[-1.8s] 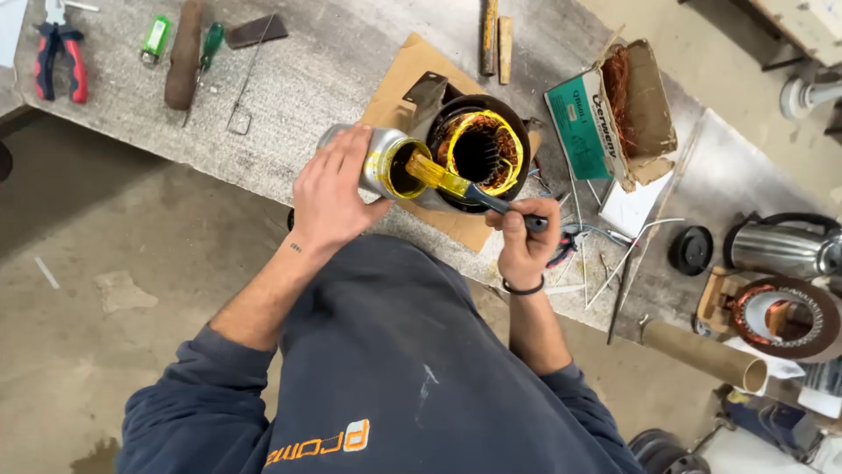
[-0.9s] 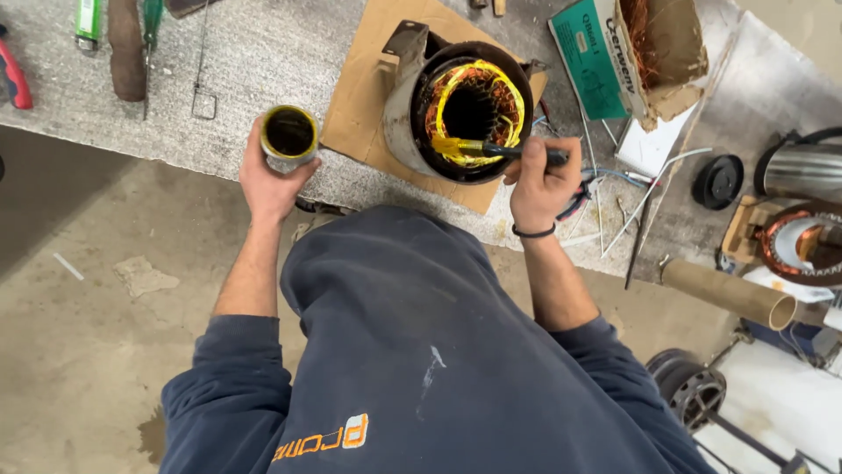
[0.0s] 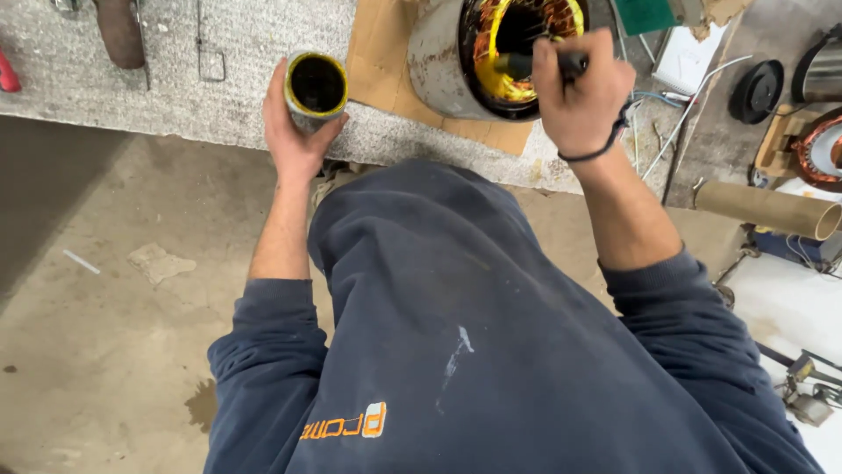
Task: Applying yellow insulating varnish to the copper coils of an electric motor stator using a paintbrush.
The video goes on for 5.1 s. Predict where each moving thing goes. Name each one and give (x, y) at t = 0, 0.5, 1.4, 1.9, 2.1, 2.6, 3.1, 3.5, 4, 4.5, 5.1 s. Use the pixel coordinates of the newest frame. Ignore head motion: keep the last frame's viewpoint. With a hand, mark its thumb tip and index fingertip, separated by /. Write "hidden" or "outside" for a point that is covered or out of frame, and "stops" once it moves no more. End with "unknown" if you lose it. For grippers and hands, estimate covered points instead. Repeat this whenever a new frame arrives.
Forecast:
silver varnish can: (314, 92) (308, 93) (315, 100) (331, 99) (338, 97) (352, 92) (361, 86) (361, 78) (362, 84) stops
dark-handled paintbrush: (529, 66) (520, 100) (523, 144) (549, 141) (577, 135) (579, 131) (603, 120) (598, 131) (624, 131) (616, 101) (613, 106)
left hand: (345, 119)/(283, 65) (342, 119)/(280, 67) (343, 127)/(286, 69) (348, 128)/(294, 71) (351, 127)/(298, 69) (357, 127)/(305, 66) (354, 122)/(309, 61) (358, 112)/(288, 60) (363, 114)/(302, 81) (391, 154)/(339, 120) (421, 182)/(366, 153)
right hand: (542, 47)/(565, 58) (521, 82)/(543, 88) (528, 159)/(544, 166) (558, 154)/(575, 161) (583, 148)/(591, 155) (594, 145)/(605, 148) (615, 140)/(622, 143) (605, 150)/(612, 153) (618, 155)/(632, 157) (622, 119)/(632, 120) (620, 113)/(635, 113)

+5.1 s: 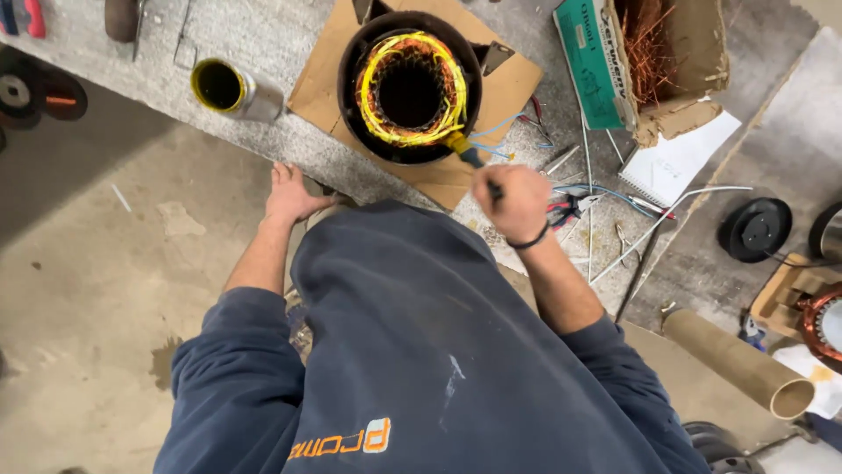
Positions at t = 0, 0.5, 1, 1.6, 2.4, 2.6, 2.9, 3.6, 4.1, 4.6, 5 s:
silver varnish can: (237, 91) (237, 91) (237, 91) (224, 92) (281, 137) (291, 162) (300, 169) (321, 164) (301, 159) (301, 146) (304, 149)
dark-handled paintbrush: (474, 161) (462, 171) (435, 189) (399, 119) (398, 160) (371, 173) (376, 176) (475, 120) (492, 53) (465, 84) (461, 90)
left hand: (336, 204)/(290, 164) (332, 205)/(291, 167) (329, 202)/(283, 168) (277, 132)/(213, 101) (324, 171)/(257, 110) (346, 184)/(277, 131) (357, 186)/(288, 138) (360, 185)/(300, 135) (350, 176)/(278, 141) (343, 160)/(281, 133) (344, 162)/(280, 135)
right hand: (483, 170)/(494, 172) (462, 182)/(475, 187) (441, 201)/(445, 210) (413, 116)/(424, 111) (457, 159)/(453, 148) (385, 180)/(391, 157) (365, 195)/(370, 164) (523, 105)/(530, 91) (508, 52)/(522, 46) (481, 71)/(489, 64) (485, 92)/(496, 85)

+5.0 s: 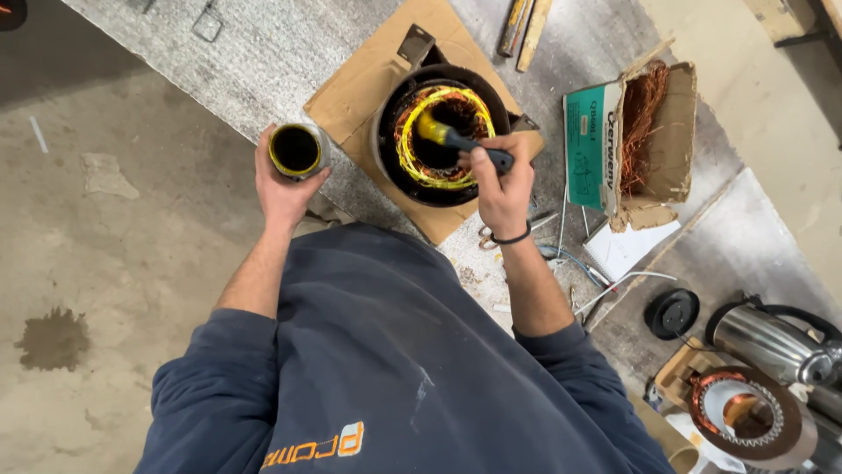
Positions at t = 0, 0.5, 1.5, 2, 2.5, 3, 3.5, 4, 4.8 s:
silver varnish can: (297, 151) (302, 150) (318, 137) (314, 136) (309, 138) (304, 131) (307, 132) (296, 141) (291, 150)
dark-handled paintbrush: (463, 144) (488, 140) (462, 128) (467, 123) (472, 116) (467, 119) (487, 119) (492, 145) (499, 133)
left hand: (327, 170)/(270, 127) (329, 174)/(276, 125) (333, 161)/(288, 106) (328, 159)/(283, 104) (326, 158)/(279, 101) (328, 152)/(285, 93) (337, 159)/(296, 98) (333, 169)/(293, 107) (329, 181)/(289, 116)
right hand: (484, 152)/(494, 149) (490, 163)/(502, 162) (449, 173)/(450, 172) (462, 93)/(489, 87) (477, 63)/(493, 83) (465, 96)/(489, 98) (500, 117)/(508, 123) (502, 135)/(510, 133) (524, 120)/(525, 122)

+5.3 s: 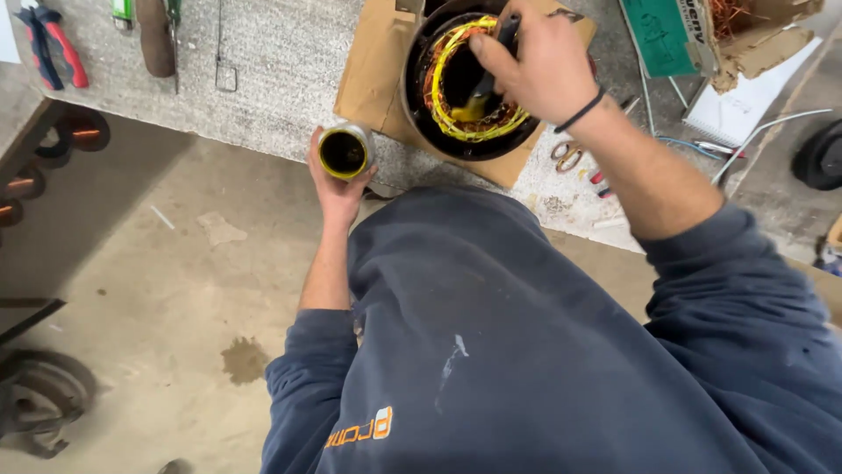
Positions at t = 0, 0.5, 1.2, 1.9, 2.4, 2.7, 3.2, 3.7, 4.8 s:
silver varnish can: (346, 150) (345, 149) (344, 150) (356, 145) (389, 151) (434, 158) (457, 137) (461, 126) (453, 126)
dark-handled paintbrush: (487, 82) (460, 86) (470, 102) (524, 67) (611, 82) (539, 166) (547, 149) (555, 143) (569, 133)
left hand: (377, 171)/(317, 133) (375, 167)/(316, 131) (373, 167)/(314, 129) (377, 171)/(328, 135) (412, 172)/(368, 122) (447, 170)/(416, 123) (465, 143)/(439, 106) (472, 134)/(447, 95) (464, 150)/(430, 85)
right hand: (478, 46)/(501, 44) (490, 109)/(484, 109) (484, 130)/(479, 124) (532, 89)/(536, 79) (670, 102)/(669, 92) (577, 173)/(591, 152) (541, 165)/(550, 136) (576, 155)/(574, 130) (620, 133)/(638, 128)

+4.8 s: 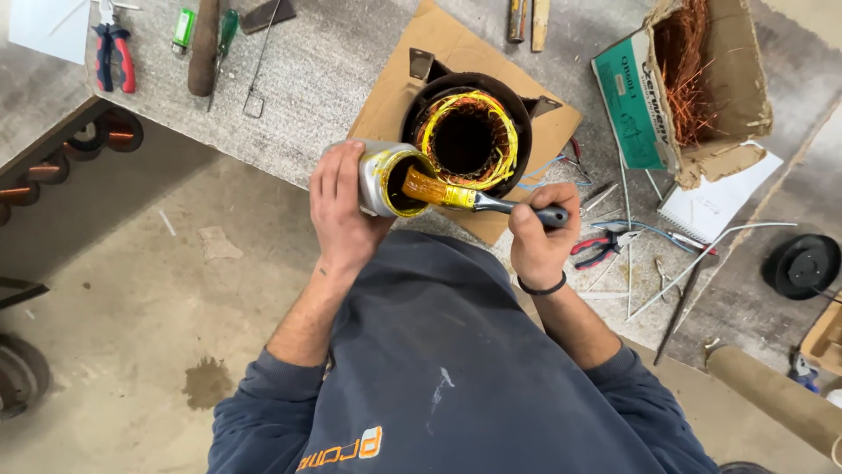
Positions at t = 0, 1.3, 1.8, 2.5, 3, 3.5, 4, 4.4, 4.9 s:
silver varnish can: (379, 179) (326, 179) (325, 179) (323, 174) (323, 170) (326, 163) stops
dark-handled paintbrush: (482, 201) (486, 140) (486, 148) (488, 141) (436, 129) (427, 116) (441, 114) (452, 112) (430, 121)
left hand: (392, 201)/(357, 143) (354, 196)/(303, 163) (354, 195)/(304, 159) (353, 194)/(305, 156) (352, 187)/(305, 151) (353, 180)/(305, 144) stops
right hand: (522, 209)/(539, 207) (502, 138)/(515, 136) (509, 142)/(523, 141) (489, 163)/(500, 166) (431, 148)/(436, 136) (439, 114)/(446, 99) (424, 101)/(441, 92) (428, 66)/(447, 62) (439, 125)/(457, 111)

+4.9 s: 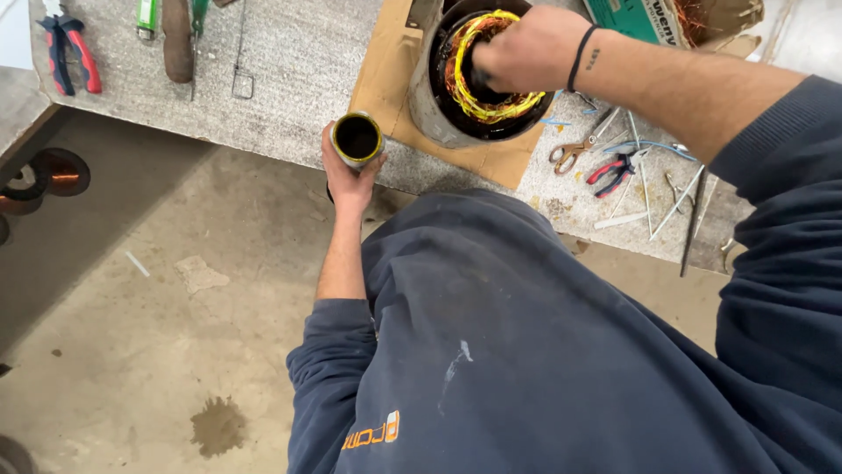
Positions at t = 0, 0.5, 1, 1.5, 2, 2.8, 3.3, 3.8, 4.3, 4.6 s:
silver varnish can: (357, 141) (363, 140) (363, 140) (359, 126) (381, 119) (372, 143) (366, 157) (370, 158) (369, 160) (378, 171)
dark-handled paintbrush: (480, 76) (480, 32) (491, 25) (503, 18) (522, 71) (522, 54) (521, 76) (530, 81) (544, 97) (599, 102)
left hand: (386, 157)/(331, 124) (390, 157)/(336, 124) (390, 155)/(338, 125) (390, 145)/(345, 108) (409, 138)/(365, 101) (402, 155)/(361, 124) (394, 170)/(344, 140) (399, 173)/(346, 142) (397, 174)/(348, 140) (396, 192)/(355, 152)
right hand: (491, 79)/(507, 62) (472, 37)/(489, 23) (481, 20)/(498, 4) (495, 38)/(510, 25) (511, 85)/(530, 72) (503, 55)/(510, 44) (498, 84)/(512, 76) (516, 93)/(524, 84) (521, 87)/(537, 84) (645, 83)/(633, 94)

